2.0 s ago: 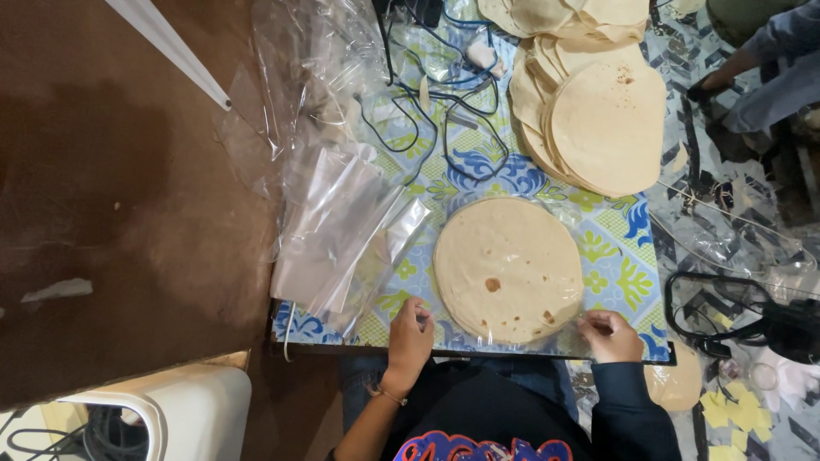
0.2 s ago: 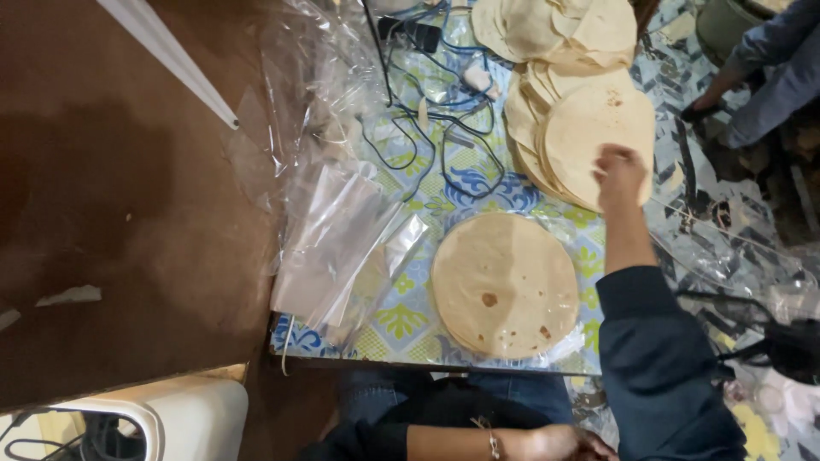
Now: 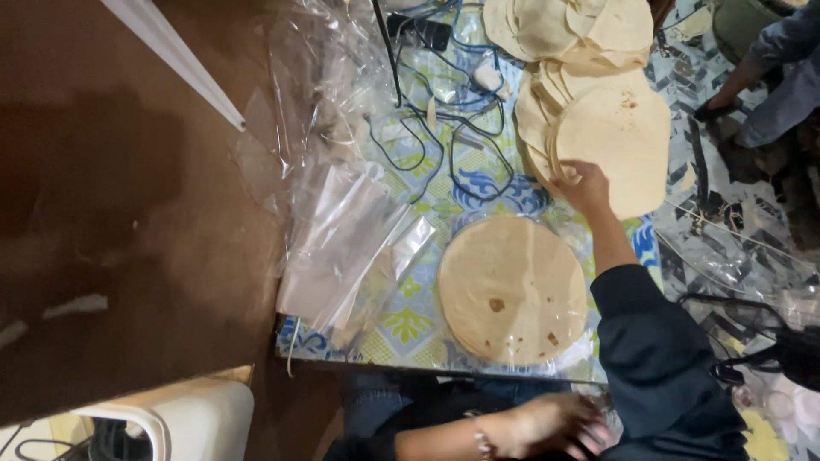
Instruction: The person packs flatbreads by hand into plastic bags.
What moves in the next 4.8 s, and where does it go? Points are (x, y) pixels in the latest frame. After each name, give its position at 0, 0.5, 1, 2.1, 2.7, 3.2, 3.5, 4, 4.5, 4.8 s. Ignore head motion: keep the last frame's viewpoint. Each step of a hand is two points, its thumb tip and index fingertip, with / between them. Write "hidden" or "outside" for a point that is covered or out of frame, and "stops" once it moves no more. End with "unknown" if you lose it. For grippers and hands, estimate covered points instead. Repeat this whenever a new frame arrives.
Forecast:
flatbread with scorched edge: hidden hidden (694, 210) (500, 277) (429, 291) (367, 358) (451, 349) (513, 322) (515, 280) (510, 281)
lightly speckled flatbread: (614, 147) (617, 154) (706, 191) (575, 307) (668, 291) (668, 158) (616, 172) stops
left hand: (591, 418)/(600, 425) (418, 344)/(428, 348) (481, 330)/(490, 315) (445, 296)/(448, 279) (341, 295)/(350, 277) (333, 337)/(335, 319) (421, 331)/(430, 317) (464, 249)/(474, 250) (464, 254)/(453, 242) (458, 279)/(444, 262)
right hand: (557, 179)/(566, 166) (606, 168)/(607, 167) (801, 169)/(790, 171) (652, 299)/(630, 286) (798, 308)/(773, 282) (636, 192)/(639, 174) (527, 310)/(530, 253) (568, 283)/(573, 276) (580, 269)/(586, 269) (564, 285)/(578, 285)

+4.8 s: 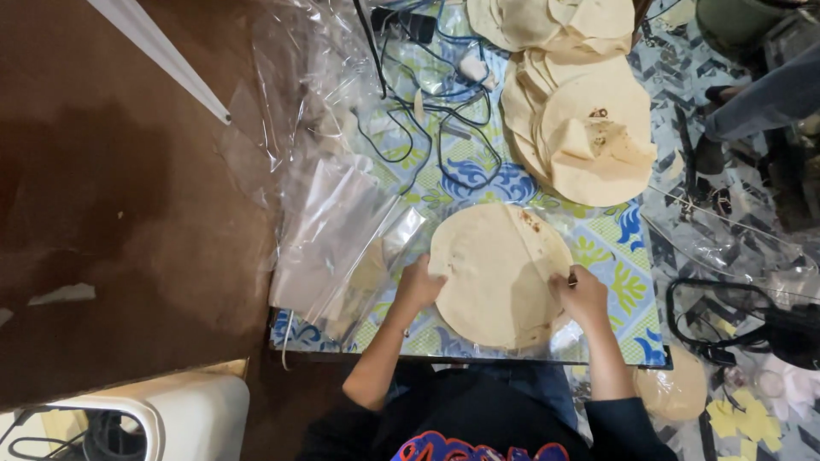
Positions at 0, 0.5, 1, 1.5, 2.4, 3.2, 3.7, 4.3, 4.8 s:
clear plastic sheet: hidden hidden hidden (337, 243) (486, 331) (506, 273) (509, 281) stops
left hand: (447, 273)/(434, 256) (451, 303)/(431, 275) (448, 296)/(440, 279) (371, 239)/(339, 219) (445, 277)/(453, 243) (445, 224)/(424, 199) (449, 286)/(415, 256) (438, 309)/(419, 281) (444, 332)/(418, 293)
right hand: (554, 276)/(568, 276) (562, 292)/(578, 282) (571, 279)/(581, 277) (569, 294)/(595, 276) (546, 306)/(530, 276) (573, 240)/(573, 237) (578, 298)/(584, 284) (573, 323)/(580, 321) (573, 338)/(583, 320)

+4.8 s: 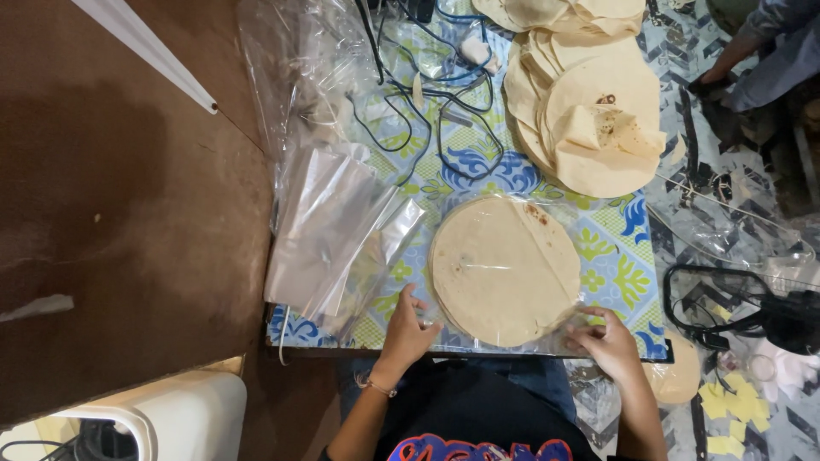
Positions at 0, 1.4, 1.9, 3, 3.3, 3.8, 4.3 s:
lightly speckled flatbread: (609, 150) (623, 156) (650, 164) (511, 243) (506, 268) stops
left hand: (441, 324)/(415, 284) (431, 290)/(423, 266) (439, 295)/(438, 278) (451, 286)/(458, 277) (461, 319)/(466, 311) (465, 326)/(464, 310) (333, 229)/(313, 209)
right hand: (572, 329)/(582, 311) (609, 172)/(666, 172) (696, 158)/(700, 161) (591, 305)/(578, 290) (570, 299)/(581, 292) (578, 290)/(594, 280) (591, 290)/(608, 280)

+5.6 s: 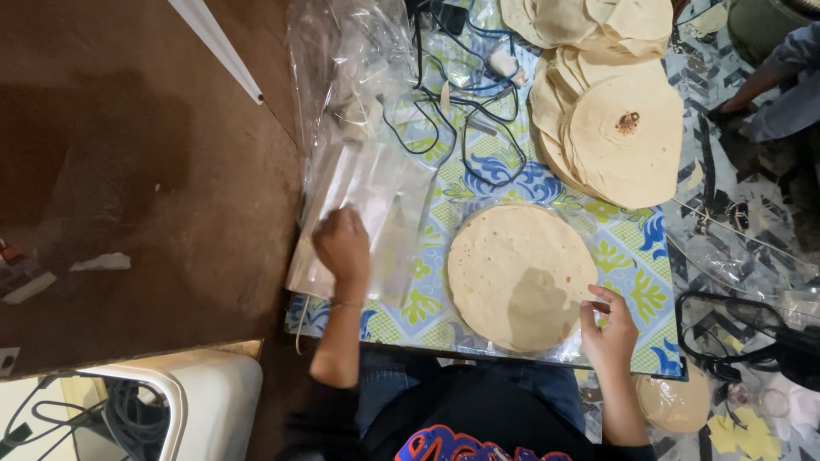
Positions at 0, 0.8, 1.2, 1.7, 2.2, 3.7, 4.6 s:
clear plastic sheet: (365, 228) (497, 279) (471, 287) (509, 340) (569, 324) (693, 301) (624, 273)
left hand: (350, 210)/(351, 207) (442, 286)/(435, 275) (469, 302)/(428, 265) (461, 302)/(461, 299) (302, 225)/(293, 218) (499, 300)/(501, 292) (493, 297)/(500, 289)
right hand: (583, 302)/(595, 291) (505, 329)/(496, 318) (518, 308)/(528, 320) (536, 338)/(547, 334) (653, 330)/(646, 326) (757, 332)/(748, 333) (570, 298)/(568, 302)

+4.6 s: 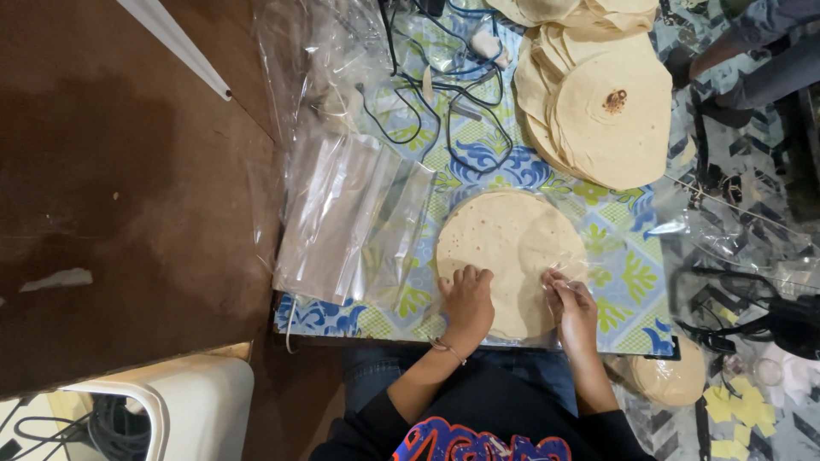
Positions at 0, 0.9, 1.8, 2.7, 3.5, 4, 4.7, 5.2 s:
clear plastic sheet: (615, 256) (614, 257) (609, 261) (523, 318) (514, 262) stops
left hand: (484, 287)/(491, 278) (491, 287)/(494, 280) (460, 153)/(448, 124) (482, 294)/(489, 277) (471, 192)/(433, 153) (458, 251)/(436, 225) (444, 228)/(437, 210) (439, 291)/(419, 268)
right hand: (562, 284)/(560, 288) (561, 285)/(560, 291) (560, 285)/(554, 284) (601, 309)/(595, 326) (598, 274)/(593, 274) (585, 282)/(592, 281) (584, 261)/(591, 268) (589, 306)/(584, 306)

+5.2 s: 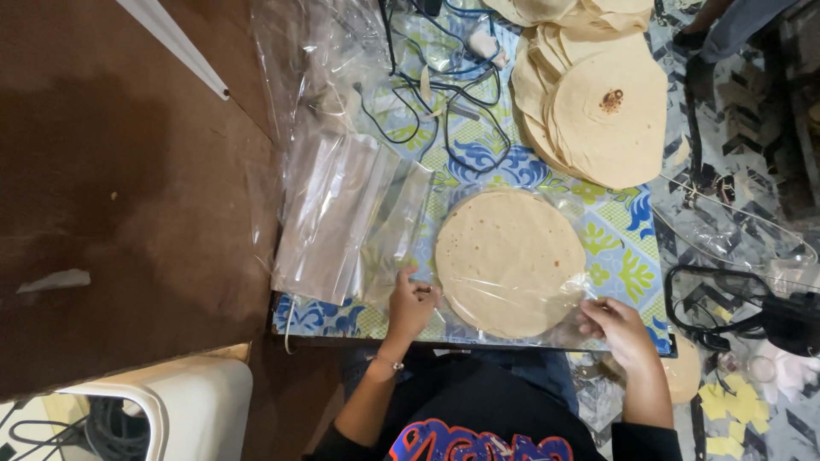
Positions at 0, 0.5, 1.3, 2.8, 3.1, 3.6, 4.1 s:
flatbread with dark burn spot: (610, 117) (610, 117) (614, 118) hidden (550, 374) (512, 248) (499, 262)
left hand: (437, 292)/(417, 269) (435, 310)/(414, 282) (422, 291)/(419, 286) (471, 291)/(464, 263) (516, 365)/(527, 341) (482, 274)/(493, 265) (472, 287)/(472, 283)
right hand: (587, 306)/(581, 306) (581, 322)/(589, 307) (562, 136)/(578, 128) unknown

